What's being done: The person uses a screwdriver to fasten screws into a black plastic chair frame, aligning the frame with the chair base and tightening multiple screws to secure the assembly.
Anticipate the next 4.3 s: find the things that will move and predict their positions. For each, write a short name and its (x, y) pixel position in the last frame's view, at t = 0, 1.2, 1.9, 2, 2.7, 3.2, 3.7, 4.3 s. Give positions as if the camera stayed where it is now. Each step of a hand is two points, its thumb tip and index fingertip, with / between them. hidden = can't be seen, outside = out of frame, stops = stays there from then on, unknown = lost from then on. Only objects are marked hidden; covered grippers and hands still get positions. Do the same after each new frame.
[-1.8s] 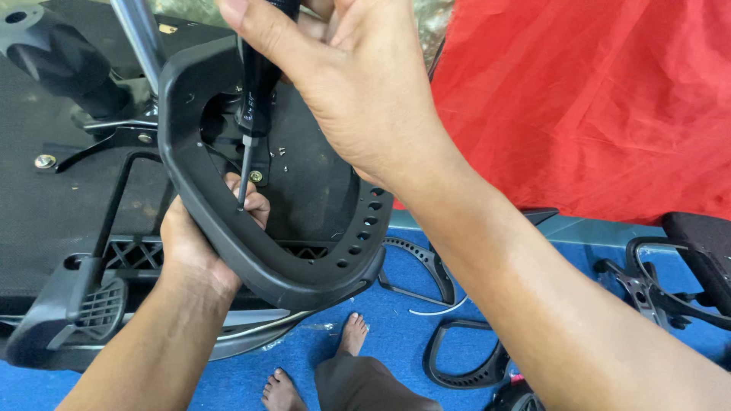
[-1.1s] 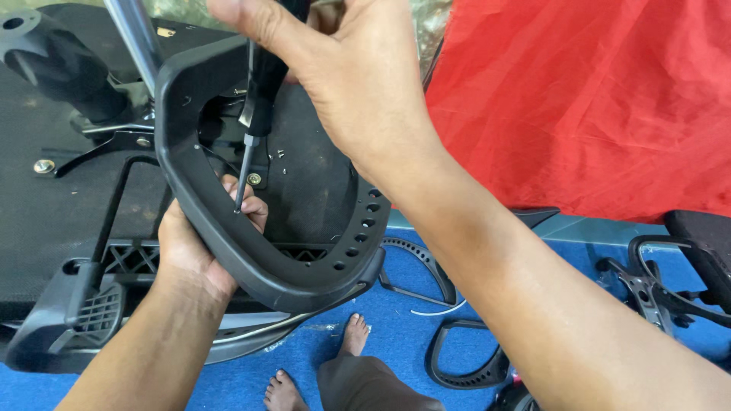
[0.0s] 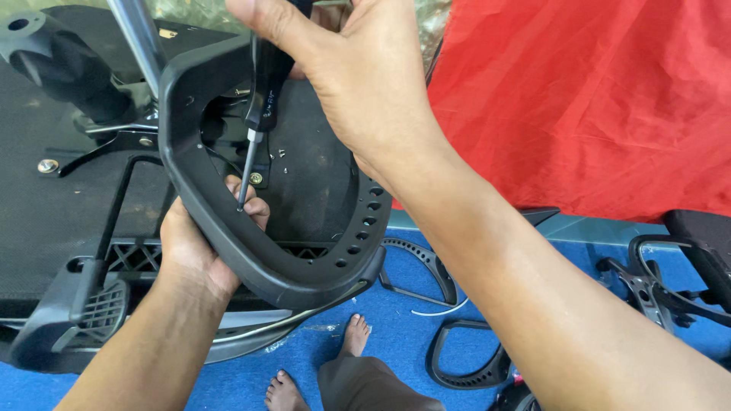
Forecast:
black-handled screwdriver: (265, 94) (267, 76) (345, 70) (356, 92) (362, 136) (342, 175) (361, 184) (336, 156)
small silver screw: (239, 209) (238, 208) (234, 166) (245, 175) (286, 187) (271, 181) (284, 182) (285, 133)
left hand: (203, 177)/(215, 187) (194, 180)/(216, 186) (200, 177)/(219, 178) (199, 176)/(218, 179) (200, 175)/(227, 172) (197, 175)/(222, 175) stops
right hand: (245, 7)/(266, 13) (263, 7)/outside (382, 22)/outside (397, 49)/(416, 19) (380, 115)/(403, 90) (369, 190)/(382, 169) (389, 205)/(369, 176) (357, 176)/(341, 141)

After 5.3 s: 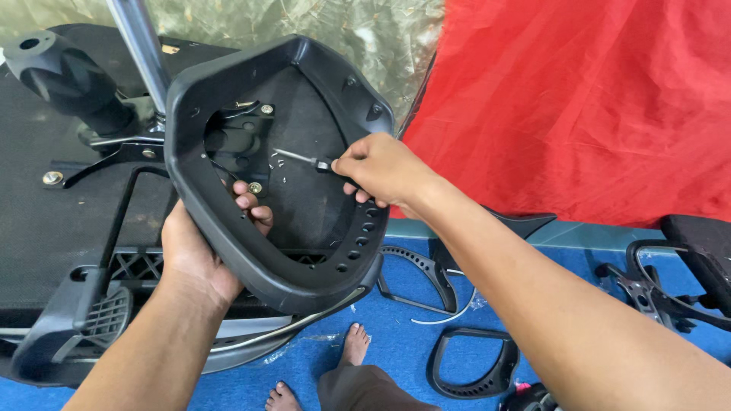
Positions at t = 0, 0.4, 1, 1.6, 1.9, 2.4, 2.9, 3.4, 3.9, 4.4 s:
black-handled screwdriver: (326, 167) (334, 162) (352, 167) (345, 179) (361, 173) (348, 187) (357, 178) (355, 183) (355, 182) (370, 158)
small silver screw: (274, 153) (279, 148) (290, 151) (288, 158) (300, 171) (254, 185) (260, 181) (265, 187) (261, 184) (256, 187)
right hand: (334, 166)/(337, 179) (343, 172)/(348, 161) (363, 188)/(364, 165) (361, 196)/(350, 167) (377, 168)/(379, 189) (364, 180)/(364, 200) (379, 172)/(375, 188) (372, 175)/(372, 195) (375, 173)/(373, 194) (385, 155)/(381, 170)

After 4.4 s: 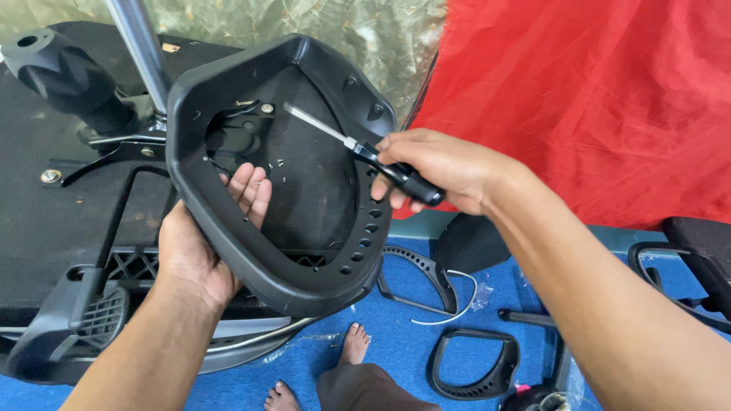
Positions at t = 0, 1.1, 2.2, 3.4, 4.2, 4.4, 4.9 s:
black-handled screwdriver: (371, 156) (282, 132) (325, 136) (257, 73) (233, 75) (224, 78) (221, 75)
left hand: (195, 180)/(227, 177) (207, 178)/(229, 176) (161, 185)/(211, 183) (164, 179)/(212, 179) stops
right hand: (386, 154)/(382, 169) (270, 175)/(280, 170) (319, 168)/(312, 158) (267, 34)/(283, 12) (229, 41)/(248, 22) (217, 46)/(235, 18) (224, 46)/(226, 9)

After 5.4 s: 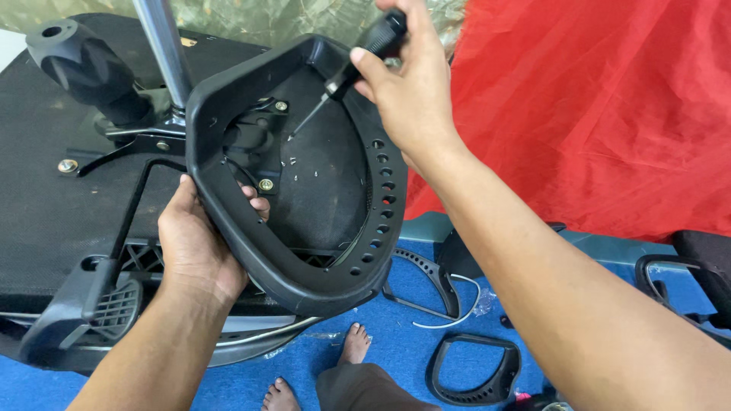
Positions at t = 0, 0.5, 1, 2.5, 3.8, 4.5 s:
black-handled screwdriver: (345, 78) (368, 112) (355, 144) (347, 184) (314, 148) (290, 163)
grey curved trim strip: hidden hidden hidden (354, 247) (352, 252) (346, 261)
small silver screw: (289, 139) (302, 148) (297, 143) (253, 190) hidden hidden
left hand: (180, 173)/(227, 175) (181, 174)/(227, 178) (182, 172)/(227, 177) (250, 178)/(225, 167) (208, 160)/(224, 171) (208, 165)/(233, 170)
right hand: (357, 58)/(385, 4) (380, 103)/(401, 77) (371, 157)/(378, 138) (379, 197)/(348, 179) (280, 184)/(297, 177) (262, 209)/(271, 193)

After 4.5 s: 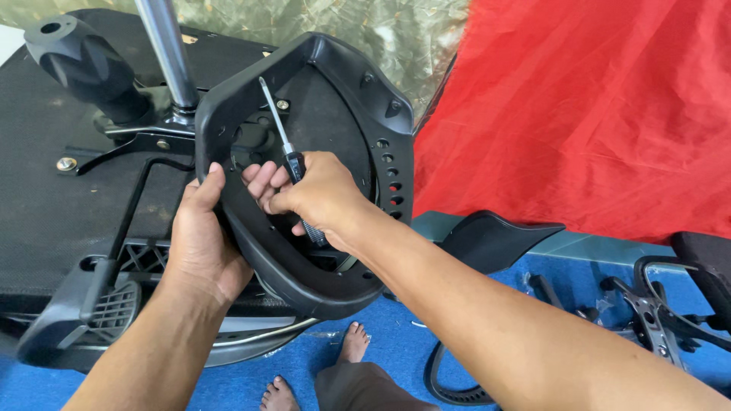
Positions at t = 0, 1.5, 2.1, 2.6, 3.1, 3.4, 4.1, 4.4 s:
black-handled screwdriver: (294, 162) (387, 125) (426, 207) (426, 211) (433, 215) (441, 208) (481, 183) hidden
black plastic armrest frame: (267, 251) (272, 252) (271, 242) (270, 247) (266, 257) (270, 258) (293, 261) (318, 256)
grey curved trim strip: (348, 261) (359, 249) (361, 247) (357, 251) (263, 303) (272, 307) (308, 320) (340, 316)
left hand: (211, 162)/(237, 168) (213, 170)/(231, 164) (223, 163)/(233, 167) (242, 177)/(238, 175) (238, 173)/(228, 171) (246, 177)/(241, 175) (289, 202)/(289, 207) (311, 198)/(315, 203)
right hand: (265, 208)/(274, 192) (364, 145)/(361, 146) (405, 177)/(401, 188) (404, 181)/(401, 188) (413, 180)/(398, 183) (427, 176)/(413, 181) (488, 134)/(435, 129) (524, 102)/(460, 91)

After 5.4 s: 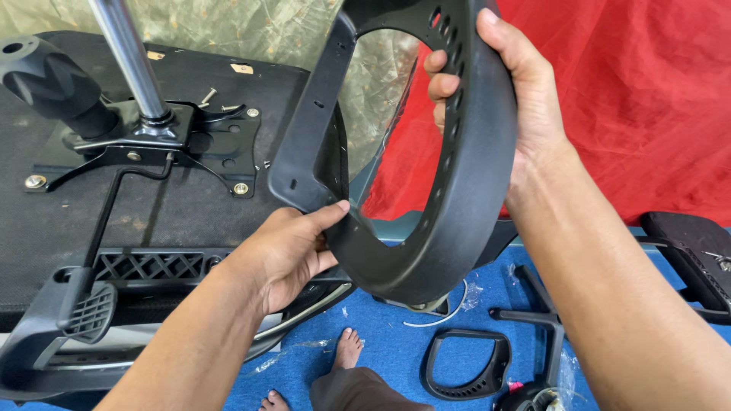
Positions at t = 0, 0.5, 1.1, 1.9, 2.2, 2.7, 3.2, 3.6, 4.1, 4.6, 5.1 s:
black-handled screwdriver: hidden hidden (303, 91) (263, 88) (290, 87) (284, 97) (284, 93) (401, 140) (381, 169) (385, 178) (387, 181)
black plastic armrest frame: (356, 244) (402, 240) (278, 220) (218, 229) (209, 230) (206, 231) (202, 230) (181, 234) (165, 233) (153, 242) (154, 250)
grey curved trim strip: (423, 306) (470, 308) (389, 293) (323, 273) (311, 275) (307, 277) (303, 273) (268, 275) (242, 266) (214, 258) (207, 260)
left hand: (343, 200)/(359, 219) (324, 181)/(332, 204) (208, 53)/(270, 77) (132, 43)/(224, 80) (134, 53)/(226, 82) (133, 48)/(222, 79) (131, 50)/(227, 94) (154, 51)/(207, 93) (147, 50)/(205, 89) (145, 74)/(197, 123) (175, 151)/(181, 146)
right hand: (496, 16)/(449, 42) (406, 7)/(396, 24) (179, 0)/(197, 25) (193, 37)/(198, 45) (226, 46)/(229, 49) (199, 53)/(218, 51) (212, 65)/(222, 71) (371, 156)/(373, 142) (352, 183)/(363, 176) (356, 179)/(359, 179) (354, 172)/(361, 183)

